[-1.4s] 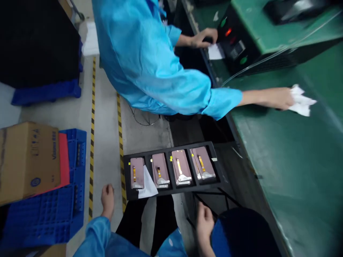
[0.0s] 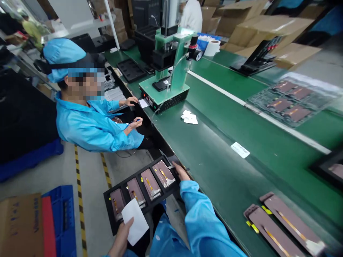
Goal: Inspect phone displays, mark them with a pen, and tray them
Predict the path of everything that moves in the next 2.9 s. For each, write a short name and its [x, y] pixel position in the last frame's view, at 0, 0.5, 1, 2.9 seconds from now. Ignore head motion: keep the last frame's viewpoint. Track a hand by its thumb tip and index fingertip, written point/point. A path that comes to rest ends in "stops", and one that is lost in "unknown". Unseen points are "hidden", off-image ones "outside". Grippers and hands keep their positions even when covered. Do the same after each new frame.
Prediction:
small white paper slip: [135, 221] [137, 218] [112, 193] hidden
large white paper sheet: hidden [162, 166] [149, 214] hidden
left hand: [135, 217]/[135, 215] [137, 215]/[137, 212] [111, 191]/[115, 189] unknown

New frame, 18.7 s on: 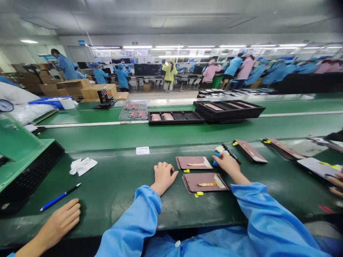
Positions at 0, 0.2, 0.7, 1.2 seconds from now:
blue anti-static wrist strap with coiled cord: [217, 159] [233, 162] [229, 234] [276, 198]
left hand: [177, 172]/[173, 173] [178, 174]/[173, 174] [175, 165]/[171, 168] [261, 212]/[246, 198]
right hand: [214, 156]/[218, 160] [230, 156]/[231, 160] [257, 251]/[226, 241] [316, 232]/[285, 214]

